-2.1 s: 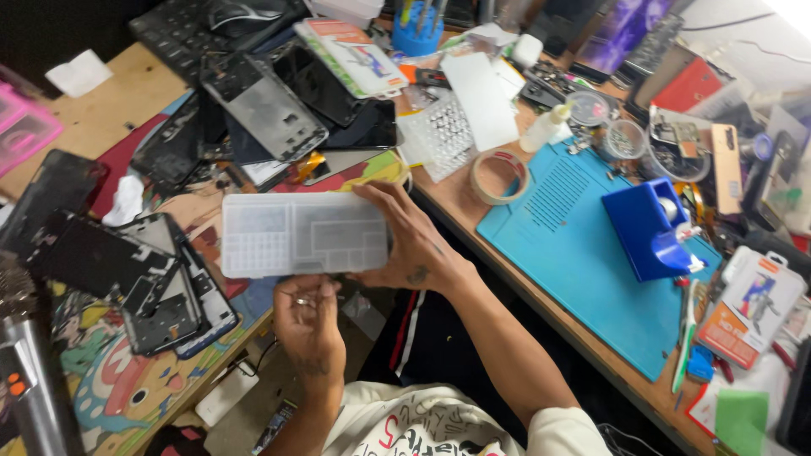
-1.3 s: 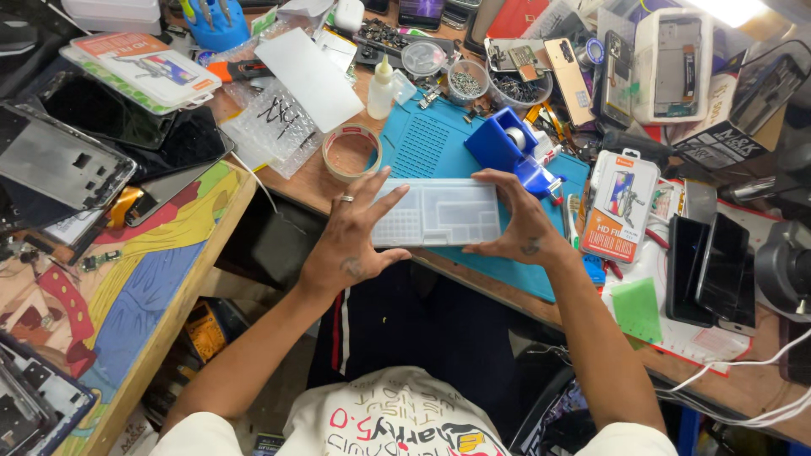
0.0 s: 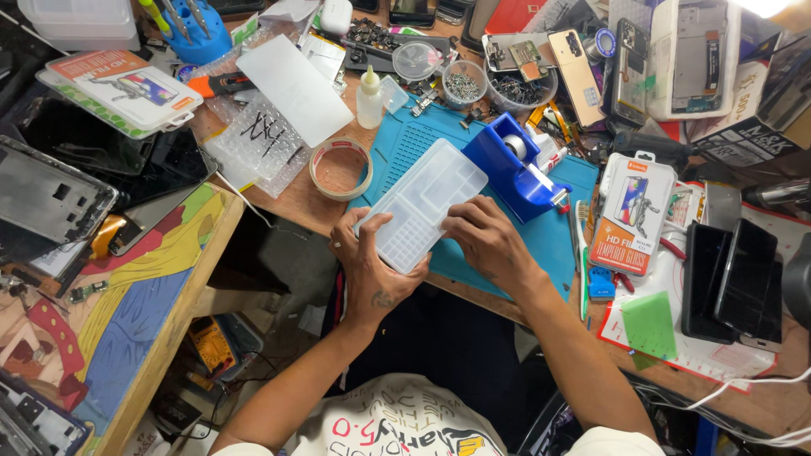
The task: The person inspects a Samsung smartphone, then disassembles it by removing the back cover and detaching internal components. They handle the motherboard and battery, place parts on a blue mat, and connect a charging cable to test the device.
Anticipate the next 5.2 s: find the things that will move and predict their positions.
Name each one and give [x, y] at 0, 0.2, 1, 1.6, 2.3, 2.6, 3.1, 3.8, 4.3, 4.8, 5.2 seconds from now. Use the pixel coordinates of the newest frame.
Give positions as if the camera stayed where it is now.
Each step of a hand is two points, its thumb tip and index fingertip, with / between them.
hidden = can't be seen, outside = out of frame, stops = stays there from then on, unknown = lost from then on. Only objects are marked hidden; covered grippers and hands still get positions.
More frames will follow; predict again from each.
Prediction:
translucent plastic organizer box: [421, 205] [422, 204] [426, 193] [411, 188] [409, 186] [409, 188] [410, 184] [422, 192] [426, 199] [415, 208] [412, 208]
bubble wrap sleeve with black writing: hidden hidden [431, 215] [431, 215] [415, 213] [416, 215] [431, 211] [520, 252] [503, 251] [497, 253] [490, 258]
left hand: [426, 258]/[386, 214] [427, 258]/[387, 215] [420, 224]/[377, 201] [384, 200]/[365, 189] [386, 203]/[366, 188] [385, 202]/[366, 188] [383, 205]/[367, 190] [400, 216]/[376, 192] [430, 245]/[382, 201] [421, 263]/[396, 224] [419, 264]/[398, 229]
right hand: [447, 236]/[444, 225] [448, 235]/[444, 226] [453, 246]/[455, 240] [440, 197]/[457, 167] [440, 172]/[456, 165] [445, 170]/[461, 167] [465, 177]/[482, 172] [573, 243]/[588, 245] [542, 239]/[563, 242] [538, 239]/[563, 231] [447, 243]/[431, 207]

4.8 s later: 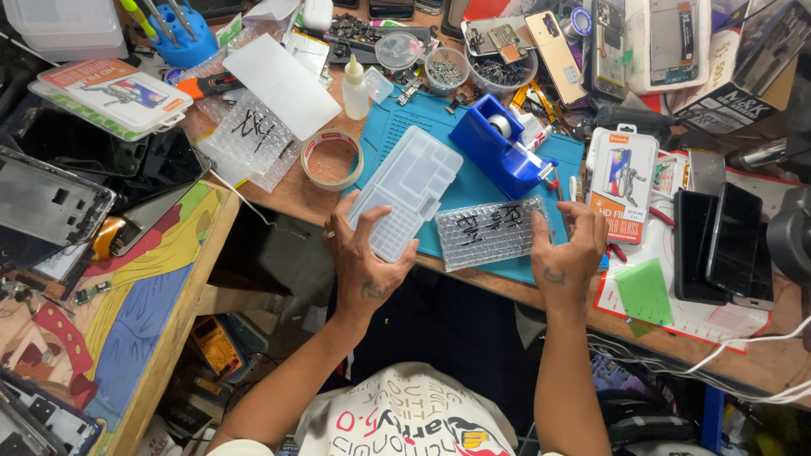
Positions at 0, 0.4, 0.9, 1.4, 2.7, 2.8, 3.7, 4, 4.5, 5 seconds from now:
translucent plastic organizer box: [405, 193] [403, 192] [397, 193] [396, 193] [251, 109] [252, 108] [258, 112] stops
bubble wrap sleeve with black writing: [490, 233] [484, 237] [484, 237] [484, 237] [484, 237] [484, 237] [504, 230] [502, 231] [467, 224] [457, 229]
left hand: [416, 247]/[387, 209] [414, 248]/[390, 214] [412, 250]/[390, 216] [409, 251]/[384, 208] [303, 148]/[251, 136] [306, 148]/[252, 134] [501, 277]/[491, 205] [495, 265]/[494, 205] [457, 259]/[458, 203] [451, 266]/[453, 212]
right hand: [529, 216]/[553, 206] [440, 225]/[421, 190] [435, 216]/[413, 195] [426, 219]/[414, 196] [545, 203]/[551, 198] [543, 207]/[549, 203] [584, 202]/[575, 193] [577, 203]/[573, 194] [532, 219]/[527, 214] [511, 228]/[501, 223]

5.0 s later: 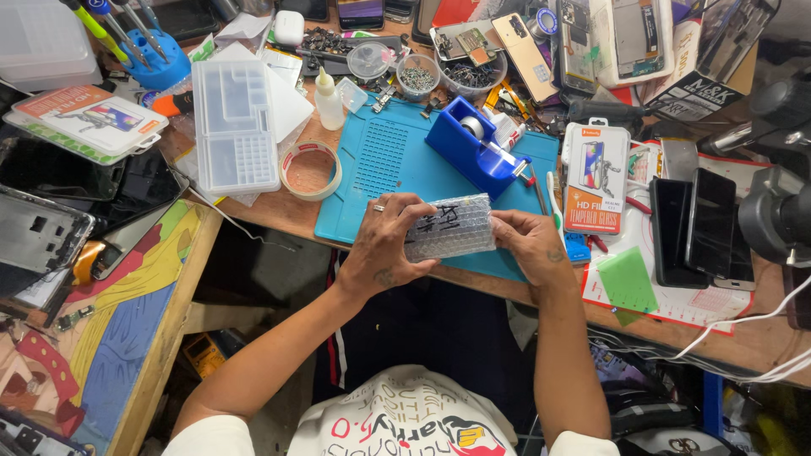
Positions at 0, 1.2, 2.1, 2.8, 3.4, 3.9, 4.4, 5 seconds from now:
bubble wrap sleeve with black writing: [440, 228] [424, 224] [415, 225] [408, 224] [380, 214] [334, 200] [333, 174] [362, 200]
black Samsung smartphone without back cover: hidden hidden [478, 211] [478, 211] [507, 215] [472, 212] [465, 214] [478, 218]
left hand: [436, 265]/[433, 210] [421, 261]/[416, 197] [410, 263]/[407, 194] [402, 259]/[398, 192] [379, 250]/[363, 190] [310, 208]/[346, 184] [360, 210]/[305, 159] [456, 251]/[439, 190]
right hand: [493, 223]/[483, 219] [476, 210]/[462, 210] [500, 199]/[491, 199] [506, 210]/[508, 192] [545, 219]/[549, 202] [510, 216]/[514, 201] [501, 219]/[508, 201] [516, 217]/[522, 198]

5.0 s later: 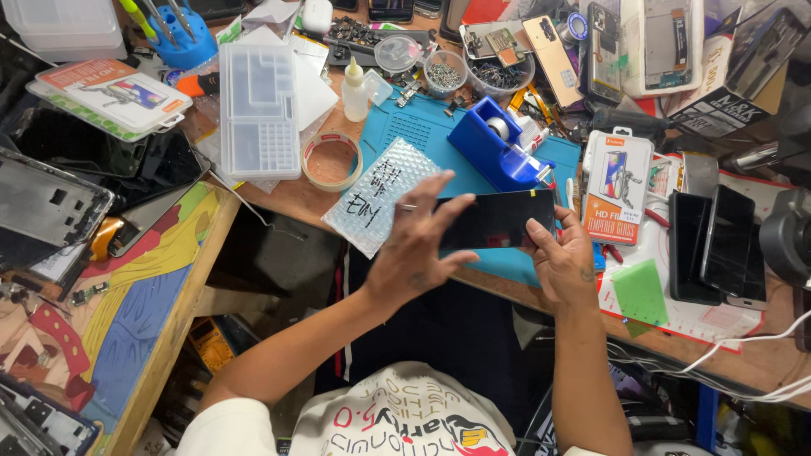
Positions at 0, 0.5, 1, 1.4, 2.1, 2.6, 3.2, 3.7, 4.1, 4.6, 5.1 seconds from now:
bubble wrap sleeve with black writing: [381, 196] [381, 196] [381, 196] [381, 196] [381, 196] [381, 196] [383, 185] [391, 166] [391, 161] stops
black Samsung smartphone without back cover: [494, 220] [509, 214] [448, 202] [448, 205] [463, 212] [483, 223] [475, 218] [465, 208] stops
motherboard with orange flex cable: hidden hidden [453, 174] [446, 175] [459, 182] [475, 196] [463, 193] [455, 183] stops
left hand: [474, 252]/[463, 190] [500, 259]/[498, 197] [433, 209]/[461, 192] [432, 203]/[459, 195] [451, 213]/[470, 206] [430, 227]/[428, 210] [411, 201]/[415, 165] [424, 181]/[413, 145] [423, 171]/[411, 149] [425, 182]/[422, 167] [432, 206]/[431, 196]
right hand: [534, 222]/[541, 203] [569, 209]/[545, 192] [533, 189]/[503, 185] [486, 220]/[478, 208] [491, 229]/[486, 215] [513, 240]/[508, 224] [503, 227]/[499, 214] [475, 220]/[491, 202] [447, 238]/[493, 202] stops

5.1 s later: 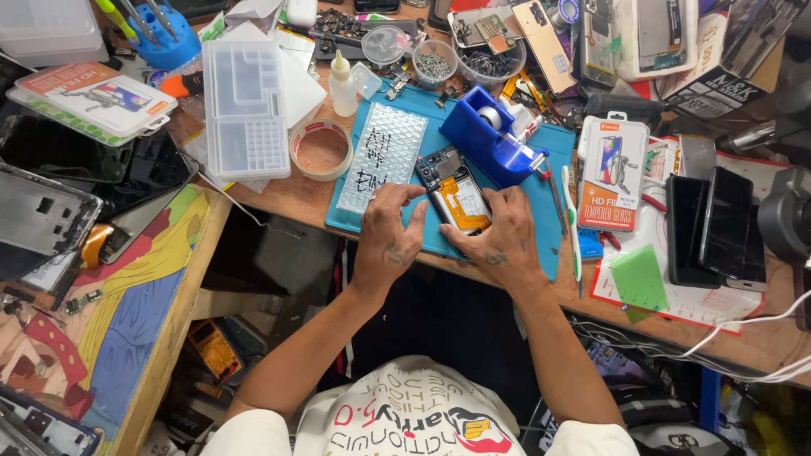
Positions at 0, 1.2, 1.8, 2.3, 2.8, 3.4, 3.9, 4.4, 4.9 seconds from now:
left hand: [424, 202]/[422, 192] [426, 166]/[421, 156] stops
right hand: [445, 229]/[484, 192] [495, 239]/[510, 216] [500, 228]/[502, 213] [499, 231]/[503, 217] [498, 226]/[502, 217] [499, 227]/[500, 219] [494, 236]/[507, 213] [482, 251]/[510, 217] [474, 253]/[507, 214]

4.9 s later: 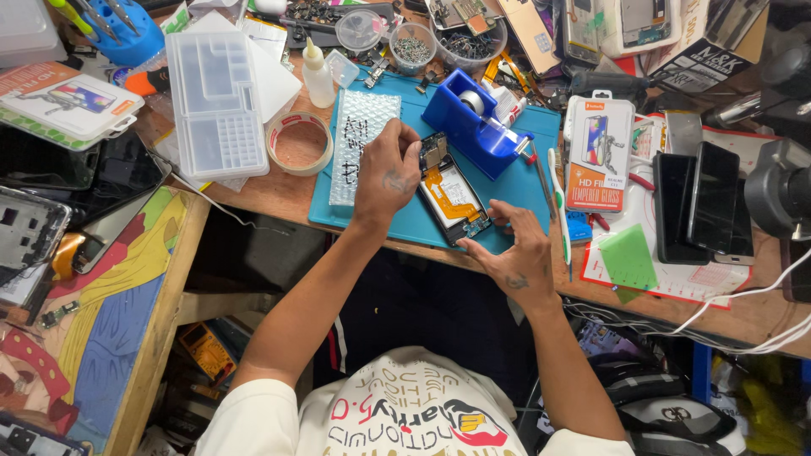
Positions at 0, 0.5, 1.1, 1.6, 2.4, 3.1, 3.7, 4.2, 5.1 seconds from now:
motherboard with orange flex cable: [433, 161] [432, 161] [434, 162] [435, 161] [437, 146] [382, 156] [367, 151] stops
left hand: [416, 143]/[413, 142] [422, 154]/[415, 137] [418, 151]/[417, 138] [419, 152]/[420, 139] [411, 147]/[416, 138] [363, 142]/[357, 119] [327, 168]/[313, 133] [101, 307]/[84, 288] outside
right hand: [459, 244]/[491, 203] [466, 238]/[497, 205] [478, 228]/[490, 218] [486, 221]/[493, 217] [484, 218]/[492, 214] [420, 236]/[427, 224] [392, 247]/[398, 223] [379, 255]/[384, 233] [291, 316]/[284, 309]

